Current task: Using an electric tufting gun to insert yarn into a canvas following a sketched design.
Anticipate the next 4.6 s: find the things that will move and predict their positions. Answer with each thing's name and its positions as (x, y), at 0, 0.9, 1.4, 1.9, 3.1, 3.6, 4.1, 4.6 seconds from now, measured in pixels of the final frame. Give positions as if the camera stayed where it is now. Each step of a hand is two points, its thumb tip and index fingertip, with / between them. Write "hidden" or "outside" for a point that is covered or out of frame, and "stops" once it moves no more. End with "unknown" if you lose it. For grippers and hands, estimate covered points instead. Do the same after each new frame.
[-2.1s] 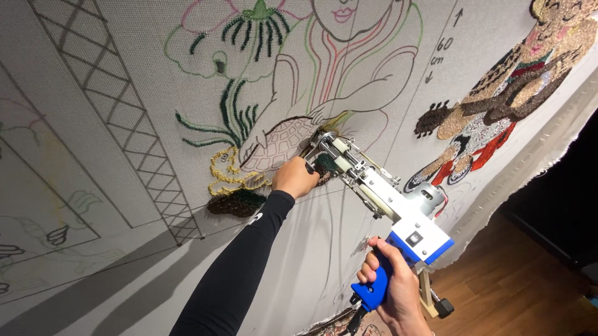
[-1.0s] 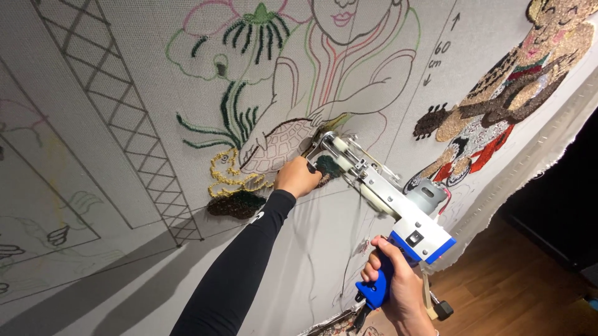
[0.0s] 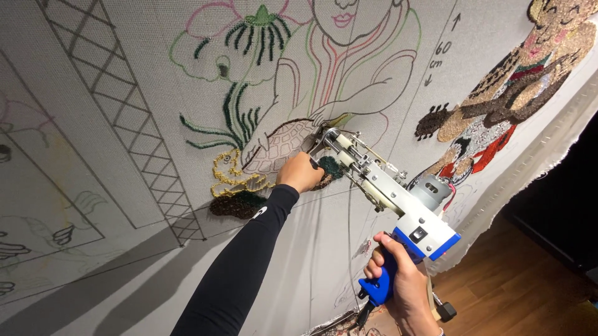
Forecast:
white and blue electric tufting gun: (404, 205) (406, 203) (407, 203) (410, 202) (411, 203) (420, 204) (465, 222) (488, 228)
dark brown yarn strand: (350, 233) (350, 233) (350, 233) (350, 233) (350, 233) (350, 233) (420, 263) (430, 275)
left hand: (318, 172)/(310, 171) (319, 170)/(310, 166) (321, 169)/(312, 167) (321, 168)/(313, 166) (327, 166)/(316, 163) (337, 171)/(327, 173) (392, 192)/(391, 193) (394, 204)/(391, 189)
right hand: (385, 238)/(375, 239) (388, 236)/(376, 236) (389, 236)/(377, 236) (391, 234)/(378, 234) (392, 236)/(381, 236) (404, 240)/(391, 235) (466, 272)/(453, 263) (495, 282)/(470, 266)

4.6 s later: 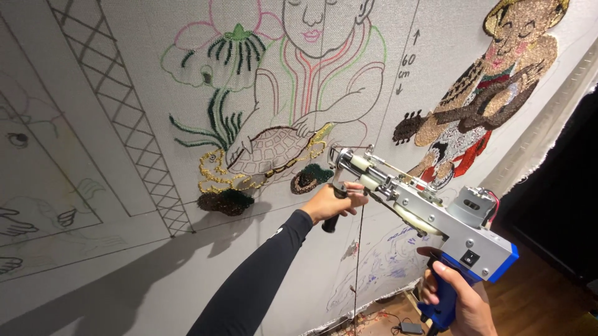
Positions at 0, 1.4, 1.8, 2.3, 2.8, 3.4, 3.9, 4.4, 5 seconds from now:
white and blue electric tufting gun: (438, 218) (449, 236) (432, 243) (432, 243) (432, 234) (407, 208) (343, 200) (369, 222) (372, 211)
dark brown yarn strand: (359, 247) (362, 257) (350, 265) (342, 271) (341, 270) (362, 255) (322, 234) (334, 255) (327, 254)
left hand: (359, 200)/(359, 189) (310, 164)/(300, 157) (358, 229)/(350, 207) (358, 220)/(357, 215) (352, 206)/(351, 216) (309, 196)/(314, 193) (281, 199)/(285, 204) (303, 213)/(303, 217) (303, 209)/(307, 209)
right hand: (439, 265)/(423, 254) (450, 285)/(433, 270) (441, 291)/(431, 271) (439, 291)/(430, 270) (465, 295)/(427, 253) outside outside outside (493, 279)/(496, 254)

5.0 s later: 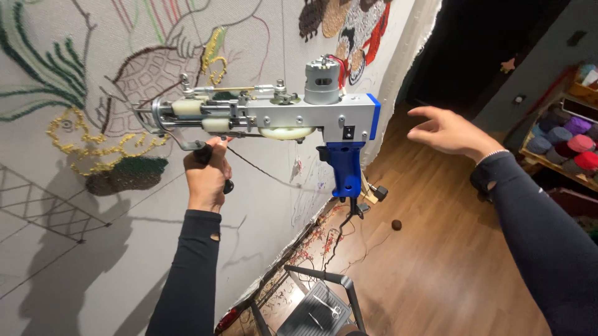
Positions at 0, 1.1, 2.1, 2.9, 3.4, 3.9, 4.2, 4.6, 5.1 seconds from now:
white and blue electric tufting gun: (295, 116) (319, 128) (302, 153) (311, 140) (314, 141) (316, 144) (315, 142) (313, 149) (299, 156)
dark brown yarn strand: (266, 174) (247, 216) (245, 228) (246, 231) (249, 231) (244, 225) (245, 228) (248, 230) (246, 226)
left hand: (223, 141)/(228, 140) (244, 150)/(248, 157) (241, 155)/(243, 158) (241, 154)/(245, 155) (245, 158)/(249, 160) (248, 155)/(234, 152) (247, 153)/(231, 149) (249, 159)/(231, 156) (241, 161)/(228, 159)
right hand: (412, 135)/(409, 115) (340, 157)/(327, 168) (323, 185)/(320, 165) (334, 176)/(323, 175) (337, 176)/(326, 176) (340, 178)/(331, 176) (337, 179)/(327, 175) (335, 185)/(327, 176) (333, 191)/(331, 169)

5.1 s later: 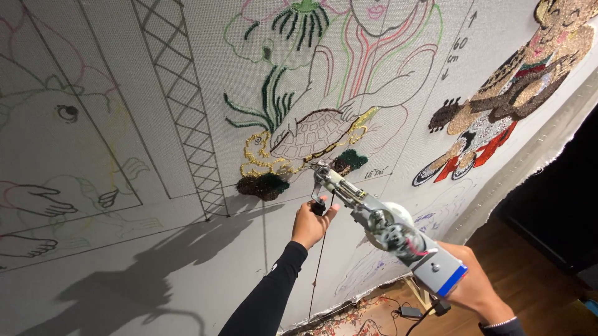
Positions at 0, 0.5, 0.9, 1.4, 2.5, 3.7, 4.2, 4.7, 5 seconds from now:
white and blue electric tufting gun: (392, 229) (385, 230) (387, 229) (385, 228) (365, 218) (356, 216) (353, 217) stops
dark brown yarn strand: (319, 266) (309, 271) (310, 274) (310, 271) (302, 261) (302, 255) (304, 253) (311, 250) (306, 251)
left hand: (338, 208)/(324, 201) (335, 206)/(324, 200) (337, 205)/(325, 202) (336, 204)/(326, 199) (316, 190)/(310, 194) (308, 187)/(301, 191) (306, 186)/(296, 192) (299, 188)/(295, 192) (299, 187)/(290, 195)
right hand: (417, 277)/(420, 254) (419, 272)/(414, 233) (418, 270)/(415, 232) (416, 269)/(414, 230) (407, 245)/(394, 211) (401, 237)/(389, 214) (394, 254)/(381, 213) (386, 254)/(380, 219) (378, 260)/(374, 226)

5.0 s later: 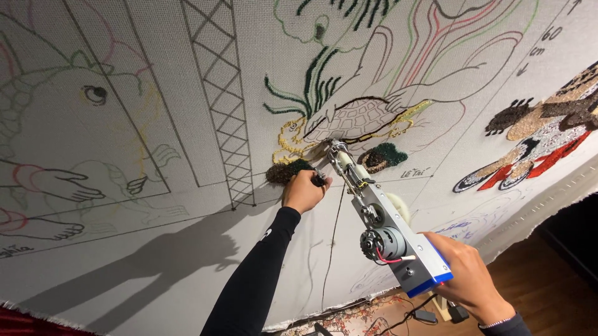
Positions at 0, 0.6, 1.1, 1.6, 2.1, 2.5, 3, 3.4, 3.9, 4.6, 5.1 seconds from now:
dark brown yarn strand: (332, 247) (331, 248) (333, 248) (329, 248) (327, 248) (332, 250) (316, 251) (324, 251) (331, 247) (338, 247) (321, 248)
left hand: (331, 180)/(320, 186) (327, 183)/(317, 188) (320, 181)/(316, 187) (330, 180)/(315, 181) (325, 182)/(311, 179) (326, 179)/(314, 187) (324, 178)/(311, 187) (322, 178)/(307, 185) (319, 180)/(307, 186) (315, 178)/(303, 184) (314, 178)/(303, 185)
right hand: (415, 272)/(415, 235) (418, 271)/(415, 227) (414, 270)/(411, 230) (423, 263)/(415, 227) (422, 259)/(415, 225) (414, 268)/(414, 226) (414, 271)/(412, 225) (411, 271)/(410, 226) (408, 273)/(411, 232) (407, 265)/(408, 245) (408, 263)/(406, 242)

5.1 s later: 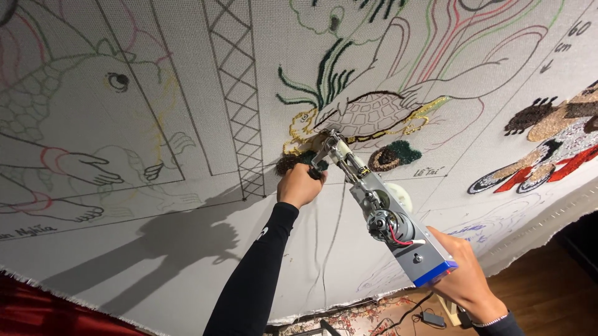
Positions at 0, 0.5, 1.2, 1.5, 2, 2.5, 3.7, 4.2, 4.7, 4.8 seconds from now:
white and blue electric tufting gun: (391, 211) (390, 212) (389, 214) (380, 216) (375, 215) stops
left hand: (327, 172)/(316, 179) (325, 172)/(315, 179) (326, 176)/(317, 181) (326, 179)/(320, 182) (325, 180)/(326, 176) (326, 181)/(323, 174) (329, 176)/(320, 175) (322, 187)/(325, 184) (338, 183)/(328, 194) (331, 187)/(326, 195)
right hand: (420, 261)/(419, 240) (419, 261)/(415, 239) (416, 269)/(420, 238) (415, 271)/(416, 225) (414, 266)/(413, 225) (410, 264)/(413, 226) (408, 266)/(410, 223) (411, 267)/(411, 224) stops

